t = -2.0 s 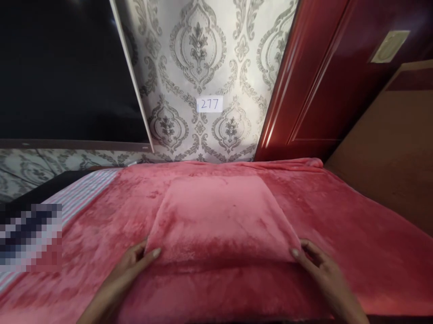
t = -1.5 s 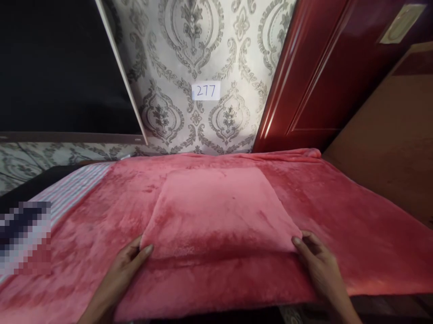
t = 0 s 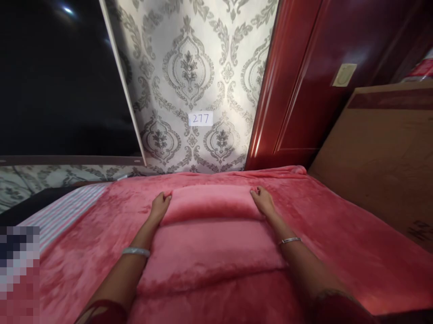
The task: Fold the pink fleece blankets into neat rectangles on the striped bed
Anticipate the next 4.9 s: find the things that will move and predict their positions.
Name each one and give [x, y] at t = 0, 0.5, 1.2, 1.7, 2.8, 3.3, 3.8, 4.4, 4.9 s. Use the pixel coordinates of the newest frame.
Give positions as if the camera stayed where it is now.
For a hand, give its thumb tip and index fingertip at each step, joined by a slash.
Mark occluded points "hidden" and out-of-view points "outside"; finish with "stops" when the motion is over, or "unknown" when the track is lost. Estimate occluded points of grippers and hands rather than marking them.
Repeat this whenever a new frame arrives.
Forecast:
left hand: [171, 196]/[167, 200] [173, 195]/[166, 201] [193, 266]/[198, 245] [158, 265]/[154, 251] unknown
right hand: [253, 190]/[252, 189] [223, 204]/[220, 192] [233, 224]/[228, 208] [283, 249]/[279, 237] [279, 250]/[280, 247] [283, 248]/[284, 251] [275, 244]/[277, 235] [274, 240]/[273, 227] [250, 192]/[253, 182]

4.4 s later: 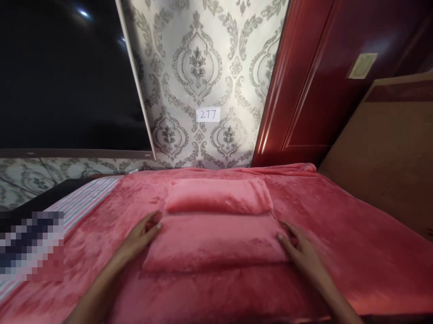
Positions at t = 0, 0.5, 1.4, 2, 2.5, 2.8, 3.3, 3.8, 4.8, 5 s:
left hand: [164, 221]/[162, 212] [176, 184]/[175, 185] [157, 250]/[169, 235] [167, 240]/[178, 223] [212, 238]/[210, 209] [211, 239]/[209, 209] [210, 235]/[207, 209] [207, 220]/[205, 199] [199, 190]/[194, 185] [198, 190]/[192, 185]
right hand: [279, 232]/[278, 221] [256, 186]/[259, 176] [291, 249]/[282, 232] [289, 238]/[278, 220] [235, 232]/[237, 208] [236, 232]/[237, 208] [251, 221]/[255, 206] [248, 206]/[251, 194] [239, 189]/[239, 185] [240, 189]/[240, 185]

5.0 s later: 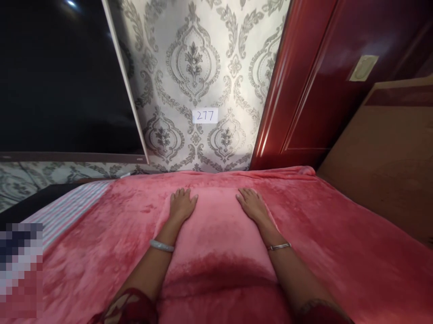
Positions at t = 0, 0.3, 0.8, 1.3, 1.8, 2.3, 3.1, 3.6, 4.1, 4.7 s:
folded pink fleece blanket: [216, 229] [217, 230] [213, 230] [214, 229] [214, 224] [223, 230] [210, 229] [211, 230] [209, 227] [191, 233]
right hand: [239, 195]/[239, 190] [239, 196]/[240, 191] [240, 194]/[241, 191] [240, 194]/[242, 190] [240, 193]/[241, 189] [259, 204]/[262, 194] [273, 241]/[274, 223] [278, 226]/[271, 215] [271, 216]/[261, 203] [249, 225]/[243, 212]

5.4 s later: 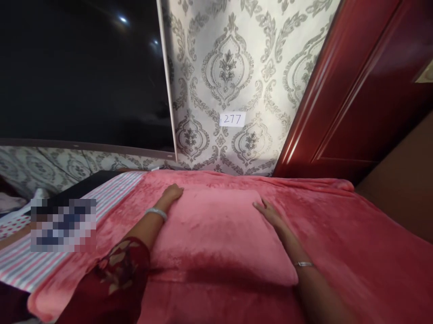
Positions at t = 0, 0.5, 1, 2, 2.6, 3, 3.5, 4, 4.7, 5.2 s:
folded pink fleece blanket: [216, 231] [220, 231] [214, 230] [214, 231] [215, 231] [218, 233] [216, 229] [215, 232] [209, 227] [208, 229]
left hand: [186, 186]/[182, 184] [175, 188]/[170, 188] [167, 204]/[162, 199] [155, 236]/[147, 223] [211, 253]/[209, 224] [212, 256]/[209, 226] [190, 241]/[186, 221] [188, 253]/[183, 226] [186, 247]/[181, 224] [188, 240]/[187, 220]

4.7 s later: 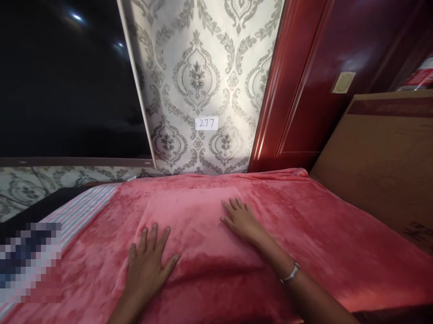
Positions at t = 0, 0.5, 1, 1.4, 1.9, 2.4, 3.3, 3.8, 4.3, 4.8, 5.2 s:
folded pink fleece blanket: [195, 228] [194, 229] [198, 230] [197, 229] [199, 230] [200, 232] [196, 229] [194, 229] [189, 236] stops
left hand: [173, 253]/[166, 231] [175, 245]/[172, 226] [205, 206]/[207, 196] [204, 207]/[205, 196] [183, 196]/[181, 191] [177, 195]/[172, 194] [151, 212]/[142, 208] [152, 217]/[143, 200] unknown
right hand: [221, 217]/[223, 201] [203, 232]/[205, 210] [204, 231]/[206, 210] [206, 233]/[205, 210] [220, 201]/[222, 193] [221, 201]/[222, 193] [239, 209]/[241, 199] [241, 211]/[239, 199] [245, 219]/[239, 209] [258, 247]/[256, 232] [260, 243]/[256, 226]

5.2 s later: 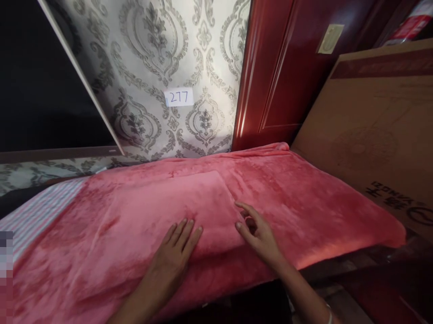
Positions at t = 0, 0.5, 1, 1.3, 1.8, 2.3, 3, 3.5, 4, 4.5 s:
left hand: [179, 251]/[201, 230] [199, 245]/[219, 228] [202, 234]/[213, 210] [206, 241]/[221, 221] [209, 236]/[225, 221] [211, 240]/[227, 223] [214, 239]/[228, 222] [214, 240]/[227, 221] [216, 238]/[227, 221] [210, 238]/[223, 221]
right hand: [237, 223]/[235, 206] [245, 229]/[242, 215] [245, 215]/[234, 214] [228, 191]/[218, 192] [214, 177]/[215, 165] [221, 184]/[222, 173] [245, 239]/[244, 238] [242, 237]/[242, 225] [238, 242]/[237, 234] [249, 234]/[249, 238]

